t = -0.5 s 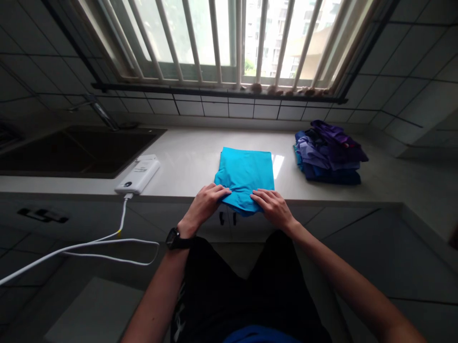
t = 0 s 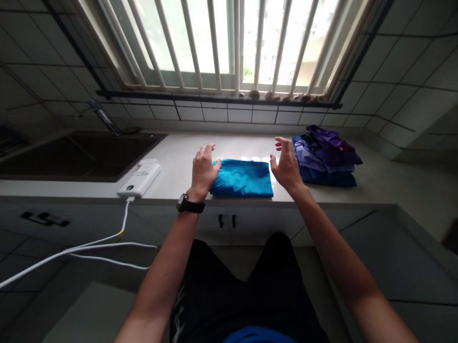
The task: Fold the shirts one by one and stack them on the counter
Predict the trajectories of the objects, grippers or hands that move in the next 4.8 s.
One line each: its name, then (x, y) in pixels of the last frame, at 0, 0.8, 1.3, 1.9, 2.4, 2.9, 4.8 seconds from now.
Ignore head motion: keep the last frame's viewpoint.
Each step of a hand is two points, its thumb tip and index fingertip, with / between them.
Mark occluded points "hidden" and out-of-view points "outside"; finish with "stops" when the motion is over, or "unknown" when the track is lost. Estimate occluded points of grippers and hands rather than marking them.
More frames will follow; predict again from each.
turquoise shirt: (243, 178) (241, 181) (240, 176) (238, 173) (237, 173) (237, 174) (202, 163)
left hand: (221, 162)/(221, 148) (228, 178)/(224, 165) (224, 158)/(223, 146) (234, 175)/(232, 168) (233, 175)/(231, 168) (232, 175)/(229, 170) (223, 176)/(215, 167)
right hand: (271, 158)/(268, 138) (254, 178)/(253, 172) (252, 157)/(253, 145) (240, 175)/(241, 166) stops

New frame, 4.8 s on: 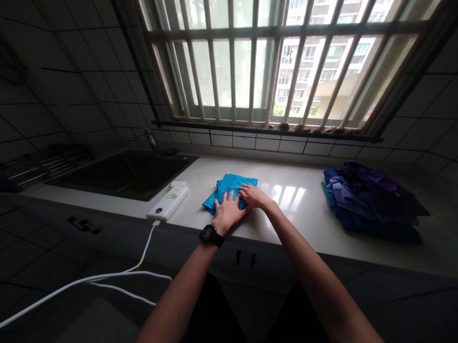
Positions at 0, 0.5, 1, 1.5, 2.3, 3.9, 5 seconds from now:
turquoise shirt: (230, 191) (231, 184) (230, 180) (228, 179) (225, 176) (229, 178) (229, 178)
purple jersey with pink striped sleeve: (383, 191) (383, 191) (383, 191) (383, 191) (383, 191) (251, 170) (281, 199)
left hand: (249, 206)/(241, 194) (242, 199)/(236, 185) (240, 194)/(236, 182) (236, 197)/(233, 185) (230, 191)/(229, 185) (270, 201)/(270, 202) (271, 200)/(271, 195)

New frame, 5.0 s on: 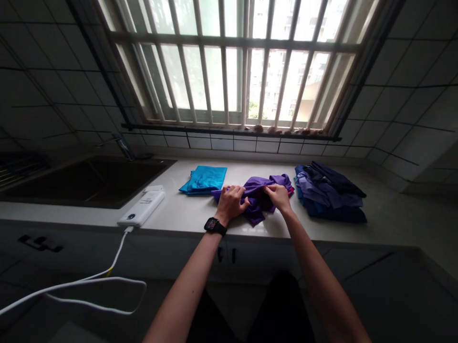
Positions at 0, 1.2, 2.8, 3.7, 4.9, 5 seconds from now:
purple jersey with pink striped sleeve: (255, 196) (250, 202) (252, 228) (239, 229) (241, 223) (240, 223)
left hand: (246, 198)/(246, 193) (221, 190)/(224, 179) (249, 205)/(241, 206) (239, 208)/(237, 199) (213, 203)/(208, 197) (204, 205)/(202, 207)
right hand: (265, 185)/(262, 186) (286, 195)/(282, 186) (274, 141)/(275, 155) (264, 205)/(261, 196) (265, 190)/(267, 184) (265, 190)/(265, 185)

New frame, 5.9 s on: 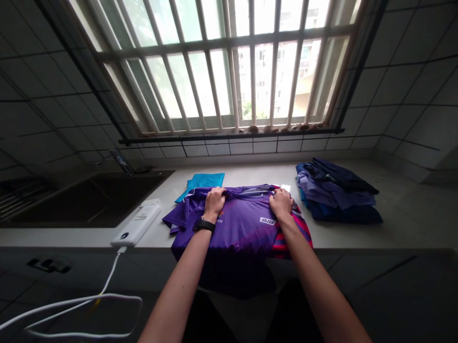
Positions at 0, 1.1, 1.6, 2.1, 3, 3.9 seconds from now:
purple jersey with pink striped sleeve: (240, 229) (237, 228) (240, 225) (242, 220) (241, 223) (242, 226)
left hand: (224, 193)/(228, 192) (232, 199)/(234, 195) (242, 202)/(240, 197) (242, 200)/(239, 193) (242, 211)/(239, 200) (242, 209)/(238, 198)
right hand: (273, 195)/(272, 191) (269, 197)/(265, 193) (265, 189)/(263, 185) (269, 202)/(274, 198) (283, 223)/(279, 218) (294, 233)/(289, 224)

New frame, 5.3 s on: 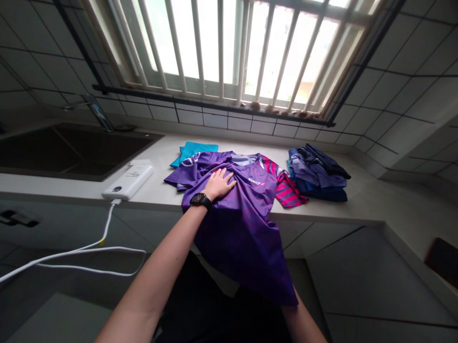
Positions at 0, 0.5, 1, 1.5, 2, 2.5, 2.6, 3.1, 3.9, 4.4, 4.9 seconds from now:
purple jersey with pink striped sleeve: hidden (240, 202) (234, 197) (233, 195) (234, 195) (234, 196) (234, 196) (235, 197) (232, 199) (232, 196) (228, 197)

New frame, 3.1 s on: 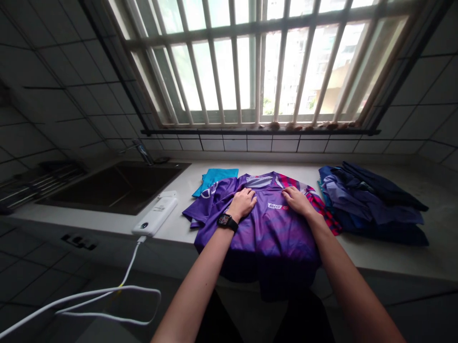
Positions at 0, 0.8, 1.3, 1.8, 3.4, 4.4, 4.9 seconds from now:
purple jersey with pink striped sleeve: (259, 227) (256, 230) (255, 228) (251, 227) stops
left hand: (256, 197)/(257, 194) (191, 198)/(187, 197) (221, 189)/(223, 184) (242, 204)/(248, 200) (240, 201)/(246, 195) stops
right hand: (284, 192)/(280, 193) (285, 192)/(280, 192) (303, 194)/(302, 185) (310, 187)/(308, 186) unknown

